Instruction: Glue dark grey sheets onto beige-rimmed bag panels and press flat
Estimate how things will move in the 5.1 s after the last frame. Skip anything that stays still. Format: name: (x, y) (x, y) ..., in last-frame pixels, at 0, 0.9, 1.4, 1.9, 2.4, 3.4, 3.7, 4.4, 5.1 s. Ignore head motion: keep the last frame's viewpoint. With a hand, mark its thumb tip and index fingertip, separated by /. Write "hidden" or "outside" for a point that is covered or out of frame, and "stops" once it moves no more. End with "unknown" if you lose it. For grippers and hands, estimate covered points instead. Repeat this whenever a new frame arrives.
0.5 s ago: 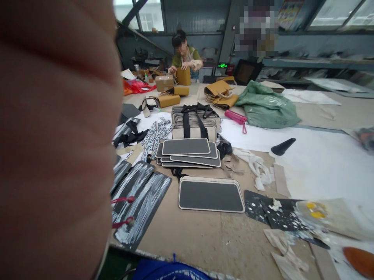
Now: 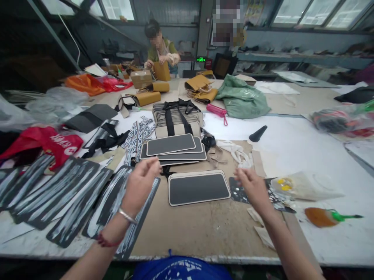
left hand: (160, 173)/(160, 170) (170, 192)/(169, 193) (170, 192)/(169, 194) (170, 192)/(170, 195) (170, 192)/(170, 195) (170, 193)/(170, 195) (170, 193)/(170, 195) (169, 193)/(168, 192) (192, 191)/(191, 179)
right hand: (235, 178)/(233, 178) (225, 185)/(227, 186) (223, 185)/(223, 185) (223, 182)/(225, 184) (224, 181)/(225, 182) (224, 182)/(224, 182) (223, 182)/(224, 182) (209, 185)/(212, 173) (193, 192)/(194, 176)

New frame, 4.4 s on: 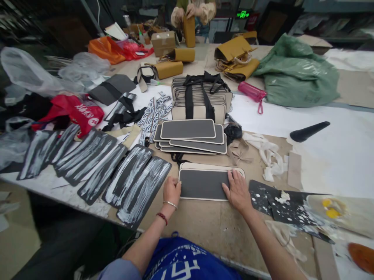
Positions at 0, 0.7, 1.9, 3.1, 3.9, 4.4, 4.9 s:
dark grey sheet: (206, 184) (212, 182) (214, 182) (211, 182) (210, 183) (211, 184) (210, 186)
left hand: (179, 183)/(178, 181) (203, 185)/(204, 172) (181, 185)/(180, 180) (185, 177)/(186, 174) unknown
right hand: (224, 184)/(229, 171) (204, 188)/(208, 171) (236, 187)/(242, 185) (245, 191)/(246, 188) (241, 187)/(239, 192) stops

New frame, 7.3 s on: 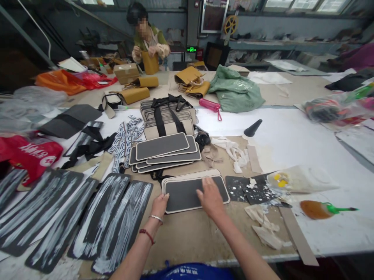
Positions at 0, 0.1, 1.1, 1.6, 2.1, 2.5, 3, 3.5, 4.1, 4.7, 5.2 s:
dark grey sheet: (193, 194) (194, 193) (200, 193) (190, 166) (162, 147) stops
beige bag panel: (193, 194) (194, 194) (200, 194) (190, 166) (162, 148) stops
dark grey sheet: (124, 224) (124, 224) (124, 224) (124, 224) (124, 224) (124, 224) (125, 230) (123, 234) (125, 211) (150, 224) (195, 205)
right hand: (199, 192)/(202, 180) (185, 200)/(188, 184) (224, 191)/(226, 187) unknown

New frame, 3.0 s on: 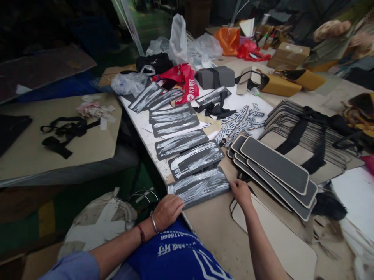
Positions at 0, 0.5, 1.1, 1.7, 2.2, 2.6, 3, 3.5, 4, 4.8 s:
dark grey sheet: (199, 187) (201, 193) (241, 200) outside (279, 262) (286, 246) (280, 241) (271, 235) stops
left hand: (182, 203)/(182, 206) (175, 205)/(173, 208) (234, 236)/(225, 236) unknown
right hand: (232, 182)/(232, 185) (210, 201)/(207, 202) (242, 249)/(236, 252) outside outside outside outside outside (313, 278)/outside (313, 277)/(309, 277)

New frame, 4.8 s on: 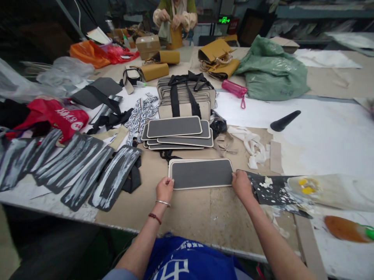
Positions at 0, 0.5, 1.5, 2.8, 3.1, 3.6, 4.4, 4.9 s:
left hand: (173, 180)/(173, 183) (173, 180)/(173, 183) (172, 180)/(173, 183) (173, 180)/(173, 183) (173, 179)/(173, 183) (173, 180)/(173, 184) (172, 180)/(172, 184) (168, 180)/(166, 179)

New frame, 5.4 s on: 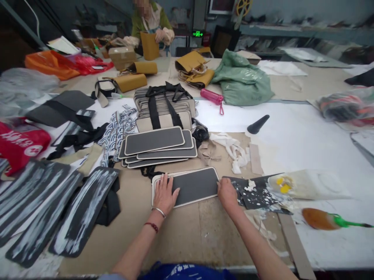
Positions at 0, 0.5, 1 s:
right hand: (219, 182)/(221, 184) (175, 192)/(179, 175) (205, 177)/(210, 165)

